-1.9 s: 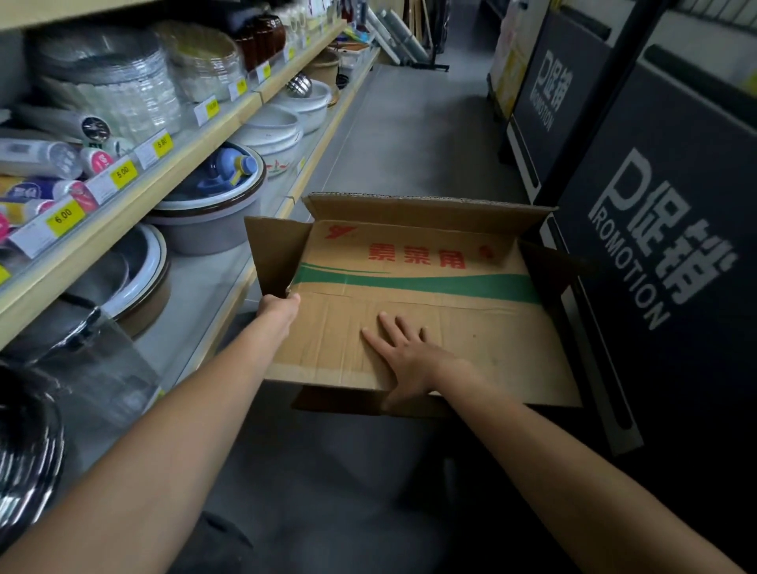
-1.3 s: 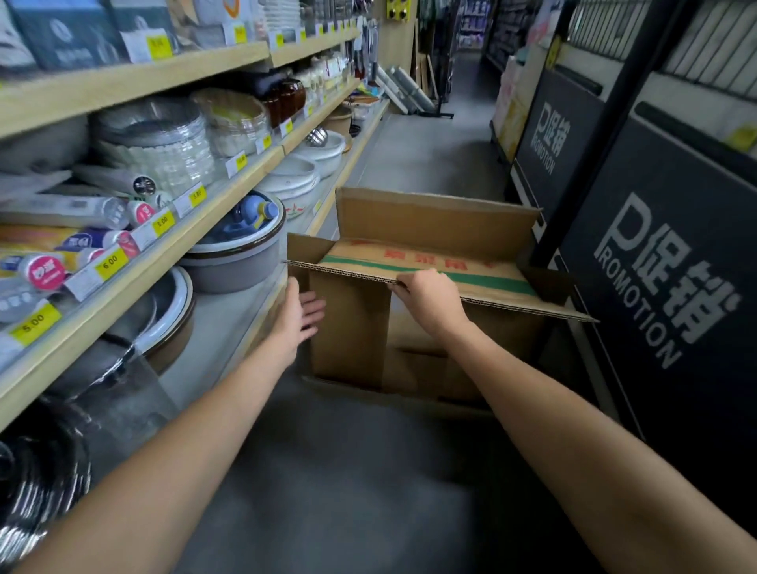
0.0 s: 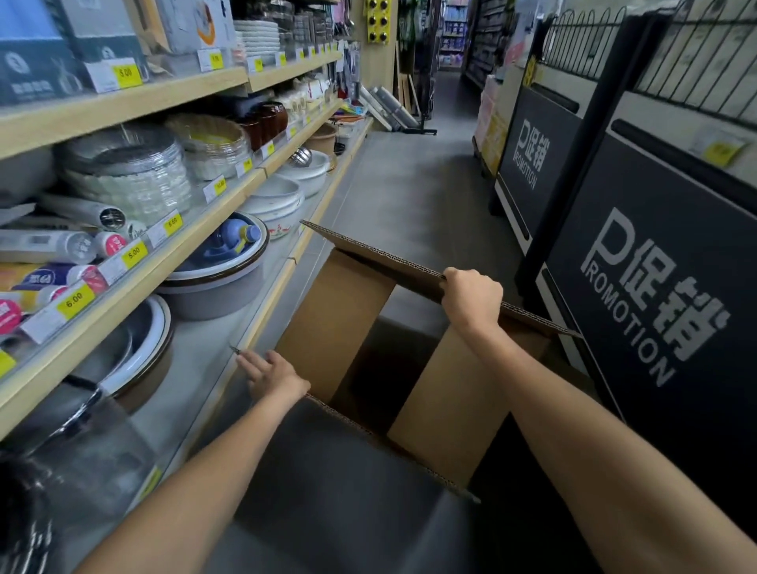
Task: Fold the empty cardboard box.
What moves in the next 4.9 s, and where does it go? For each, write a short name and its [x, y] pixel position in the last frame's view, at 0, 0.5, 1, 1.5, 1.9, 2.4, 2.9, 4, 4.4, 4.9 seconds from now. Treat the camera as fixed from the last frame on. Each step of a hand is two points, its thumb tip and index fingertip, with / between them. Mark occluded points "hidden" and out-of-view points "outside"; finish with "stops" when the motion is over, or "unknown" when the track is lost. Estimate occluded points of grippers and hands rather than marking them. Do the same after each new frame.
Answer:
brown cardboard box with green stripe: [402, 355] [396, 392] [398, 371] [386, 385] [383, 391] [383, 381] [394, 363] [409, 357] [415, 354] [406, 352]
left hand: [299, 387]/[263, 347] [350, 417]/[289, 391] [367, 384]/[314, 353] [345, 359]/[317, 334] [307, 352]/[301, 334] [309, 347]/[302, 335] [313, 333]/[306, 326] [451, 479]/[452, 436] [448, 407]/[453, 398] [444, 366]/[435, 357]
right hand: [455, 287]/[451, 289] [433, 291]/[439, 296] [430, 288]/[435, 292] [423, 293]/[429, 297] [453, 296]/[448, 278] [406, 389]/[455, 352] [429, 401]/[473, 368] [515, 372]/[518, 354] [501, 361]/[491, 337] [462, 396]/[458, 374]

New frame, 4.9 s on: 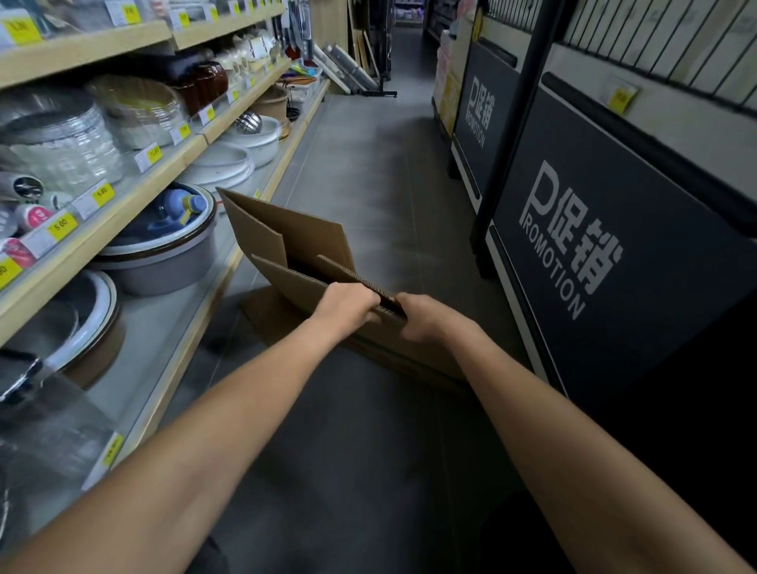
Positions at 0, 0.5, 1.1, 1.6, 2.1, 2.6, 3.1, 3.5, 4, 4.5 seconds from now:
brown cardboard box with green stripe: [343, 302] [330, 305] [353, 321] [342, 317] [362, 240] [449, 12] hidden hidden hidden hidden
left hand: [379, 312]/[372, 305] [344, 314]/[348, 312] [294, 353]/[323, 328] [276, 349]/[309, 328] [231, 249]/[202, 239] outside/[294, 106] unknown
right hand: [394, 336]/[392, 318] [369, 295]/[381, 318] [411, 343]/[409, 353] [411, 344]/[404, 348] [396, 262]/[393, 263] [367, 47]/[337, 8] unknown

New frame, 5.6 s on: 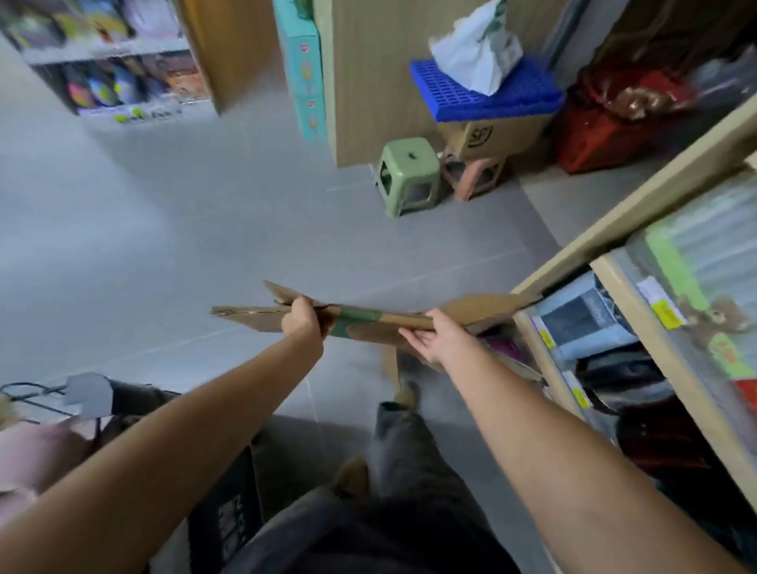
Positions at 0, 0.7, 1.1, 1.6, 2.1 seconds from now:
brown cardboard box with green stripe: [378, 322] [254, 194] [139, 215] outside outside
left hand: [309, 305]/[309, 308] [217, 246]/[215, 242] [126, 273]/[129, 272] outside outside
right hand: [420, 311]/[411, 324] [274, 175]/[276, 182] [162, 187]/[163, 194] [14, 201]/[14, 203] outside

